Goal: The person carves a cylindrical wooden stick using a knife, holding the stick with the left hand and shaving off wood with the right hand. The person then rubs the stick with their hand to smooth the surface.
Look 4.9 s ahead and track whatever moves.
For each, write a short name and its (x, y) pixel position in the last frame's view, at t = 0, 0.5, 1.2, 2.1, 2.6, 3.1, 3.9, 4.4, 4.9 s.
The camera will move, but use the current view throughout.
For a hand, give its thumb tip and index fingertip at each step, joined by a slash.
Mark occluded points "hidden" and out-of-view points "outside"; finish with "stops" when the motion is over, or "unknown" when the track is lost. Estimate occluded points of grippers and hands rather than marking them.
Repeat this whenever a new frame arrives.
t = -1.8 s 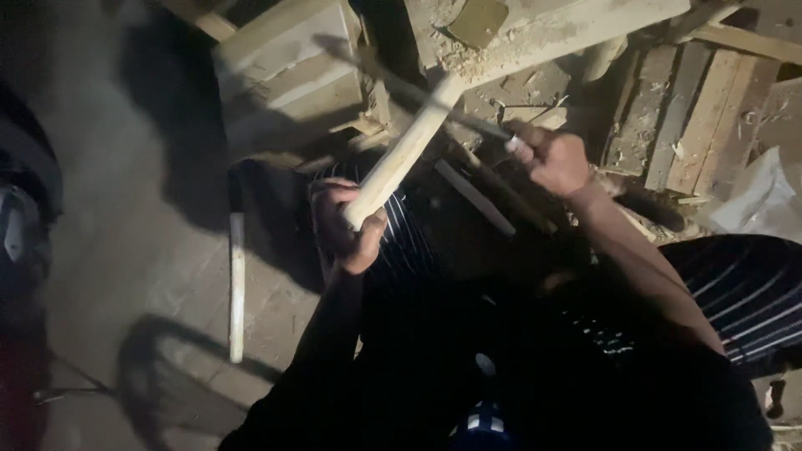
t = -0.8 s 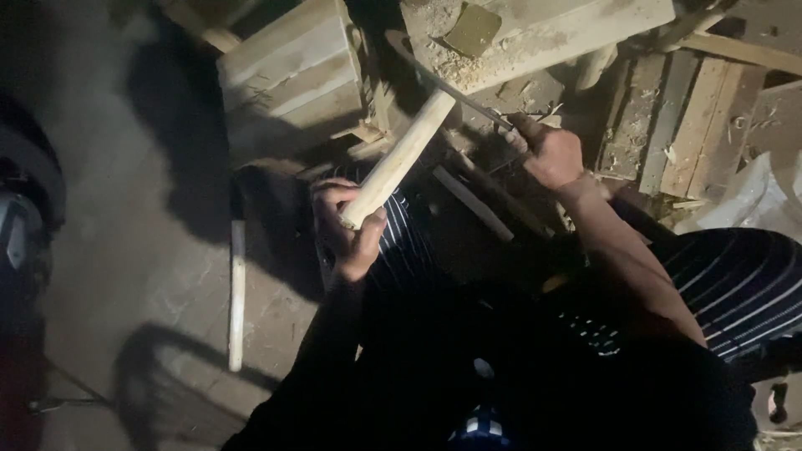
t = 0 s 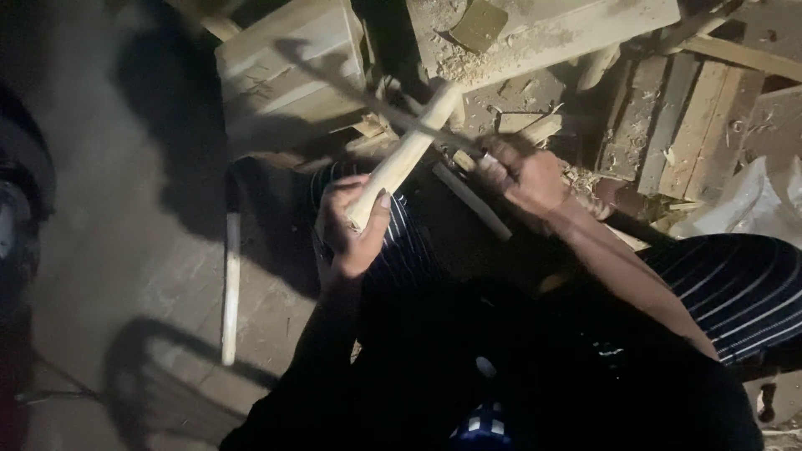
long-handled hooked knife: (486, 163) (476, 185) (515, 139) (508, 129) (511, 138) (516, 130) (496, 149) (506, 140) (492, 147)
right hand: (484, 161)/(479, 141) (475, 186)/(472, 159) (511, 138)/(512, 120) (505, 137)/(517, 126) (506, 147)/(507, 129) (508, 131)/(513, 109) (506, 151)/(497, 127) (504, 144)/(504, 120) (511, 157)/(499, 122)

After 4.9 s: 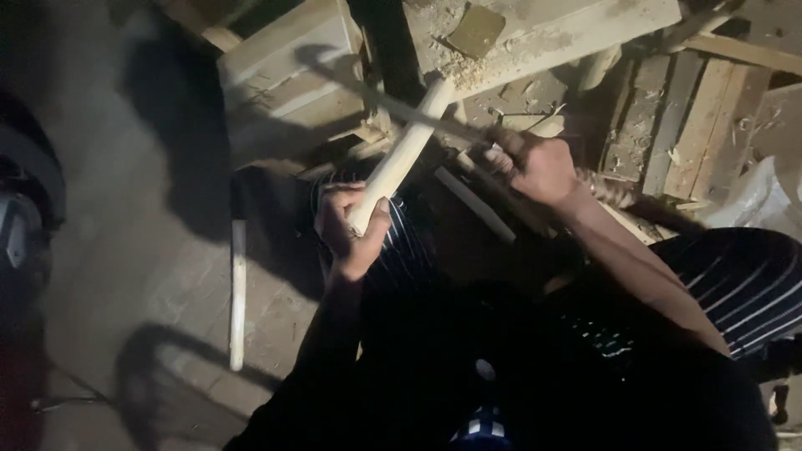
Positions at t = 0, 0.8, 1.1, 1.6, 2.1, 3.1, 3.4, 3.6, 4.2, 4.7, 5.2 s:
long-handled hooked knife: (494, 153) (494, 159) (500, 159) (511, 142) (508, 143) (520, 138) (502, 155) (512, 135) (494, 176) (521, 142) (524, 140)
right hand: (512, 163)/(500, 128) (496, 160)/(486, 136) (501, 159)/(495, 140) (503, 145)/(502, 128) (512, 155)/(513, 134) (507, 137)/(513, 127) (499, 153)/(499, 133) (507, 137)/(510, 117) (495, 179)/(490, 154) (510, 151)/(514, 131) (524, 144)/(525, 128)

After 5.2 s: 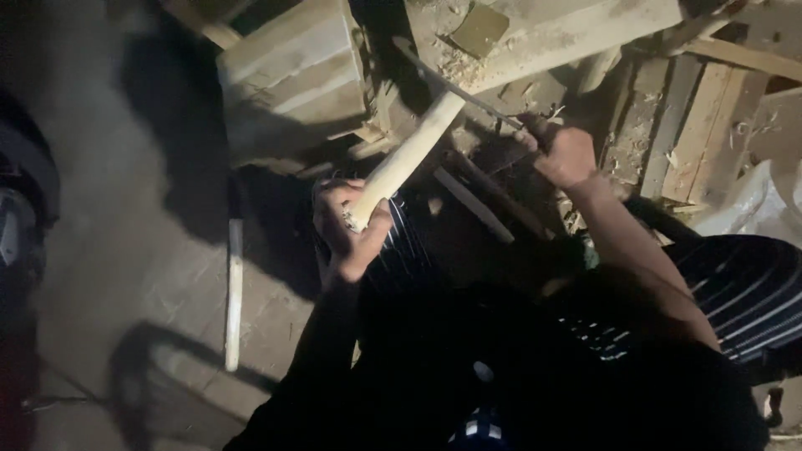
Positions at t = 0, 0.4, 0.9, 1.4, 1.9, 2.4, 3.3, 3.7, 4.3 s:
pale cylindrical wooden stick: (405, 159) (404, 153) (397, 142) (398, 143) (396, 145) (401, 146) (395, 142) (395, 140) (393, 147)
long-handled hooked knife: (524, 135) (501, 142) (493, 140) (510, 135) (501, 143) (503, 145) (493, 140) (491, 142) (486, 157)
left hand: (380, 199)/(355, 191) (379, 200)/(373, 193) (381, 187)/(356, 180) (383, 185)/(357, 181) (380, 185)/(355, 180) stops
right hand: (524, 140)/(525, 124) (499, 143)/(502, 116) (485, 143)/(488, 120) (503, 140)/(513, 128) (493, 146)/(495, 126) (496, 148)/(498, 126) (492, 140)/(490, 118) (498, 143)/(497, 119) (492, 153)/(486, 125)

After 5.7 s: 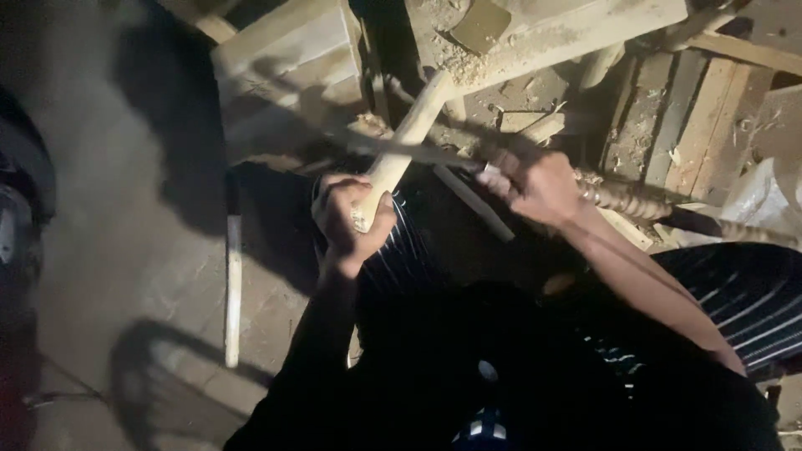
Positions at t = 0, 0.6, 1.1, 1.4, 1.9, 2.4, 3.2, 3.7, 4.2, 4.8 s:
pale cylindrical wooden stick: (400, 150) (406, 148) (405, 155) (404, 152) (402, 152) (406, 150) (413, 155) (393, 132) (419, 78) (428, 54)
long-handled hooked knife: (489, 174) (513, 170) (527, 152) (507, 167) (500, 147) (491, 160) (523, 135) (626, 74) outside outside
left hand: (387, 194)/(362, 189) (390, 197)/(368, 191) (393, 200)/(367, 191) (392, 197)/(367, 190) (390, 196)/(365, 190) (395, 200)/(372, 191) (404, 210)/(391, 200) (363, 166)/(336, 154) (386, 58)/(351, 38) (435, 39)/(431, 34)
right hand: (493, 168)/(495, 154) (515, 172)/(517, 166) (526, 160)/(531, 152) (523, 177)/(518, 153) (500, 150)/(503, 124) (488, 160)/(485, 140) (514, 138)/(522, 126) (623, 74)/(630, 53) outside outside

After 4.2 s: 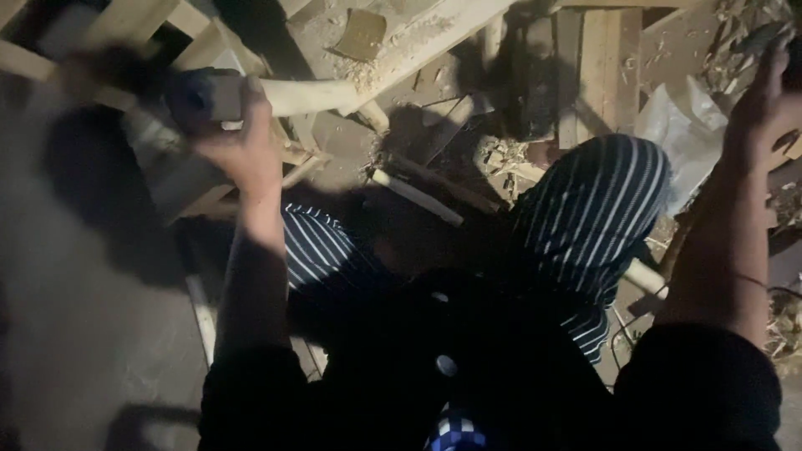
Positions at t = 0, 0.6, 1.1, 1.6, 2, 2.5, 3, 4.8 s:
pale cylindrical wooden stick: (291, 98) (296, 74) (285, 76) (266, 92) (219, 125) (223, 129) (206, 115) (226, 83)
long-handled hooked knife: (767, 56) (715, 116) (626, 127) (610, 181) stops
brown sandpaper piece: (360, 35) (360, 35) (360, 35) (360, 35) (359, 25) (380, 31) (335, 29) (343, 142)
left hand: (251, 87)/(207, 78) (298, 58)/(292, 54) (291, 58)/(283, 54) (220, 64)/(192, 71) (196, 99)/(170, 105) (208, 89)/(180, 92) (208, 76)/(179, 84) (149, 75)/(151, 77)
right hand: (783, 35)/(779, 23) (694, 122)/(703, 116) (618, 174)/(633, 173) (546, 35)/outside (371, 80)/(370, 39) (397, 34)/(389, 10) (326, 36)/(334, 29) (360, 105)/(348, 110)

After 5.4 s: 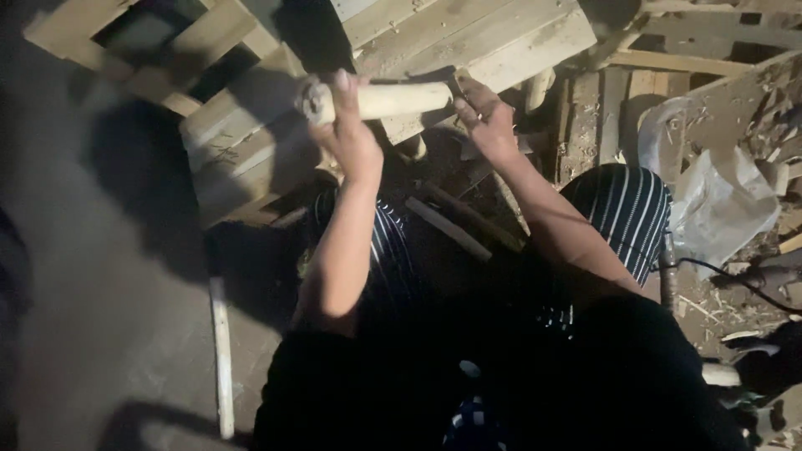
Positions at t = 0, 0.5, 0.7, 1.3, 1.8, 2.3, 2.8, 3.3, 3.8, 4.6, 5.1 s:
pale cylindrical wooden stick: (378, 100) (373, 142) (382, 139) (392, 134) (392, 144) (392, 145) (393, 148) (395, 137) (389, 140) (384, 151) (378, 163)
brown sandpaper piece: (465, 88) (394, 120) (448, 91) (467, 84) (460, 95) (461, 91) (459, 95) (473, 86) (452, 89) (395, 123) (377, 134)
left hand: (345, 83)/(339, 78) (367, 161)/(348, 133) (367, 166)/(346, 139) (378, 166)/(359, 134) (383, 176)/(363, 144) (379, 180)/(360, 144) (384, 186)/(364, 152) (377, 160)/(351, 143) (353, 157)/(345, 146) (354, 163)/(345, 152) (363, 171)/(349, 157)
right hand: (458, 99)/(456, 80) (396, 162)/(389, 142) (442, 104)/(437, 94) (460, 91)/(464, 68) (451, 102)/(449, 77) (458, 89)/(459, 68) (455, 102)/(450, 85) (472, 95)/(479, 76) (442, 97)/(442, 73) (410, 167)/(394, 152) (439, 150)/(399, 135)

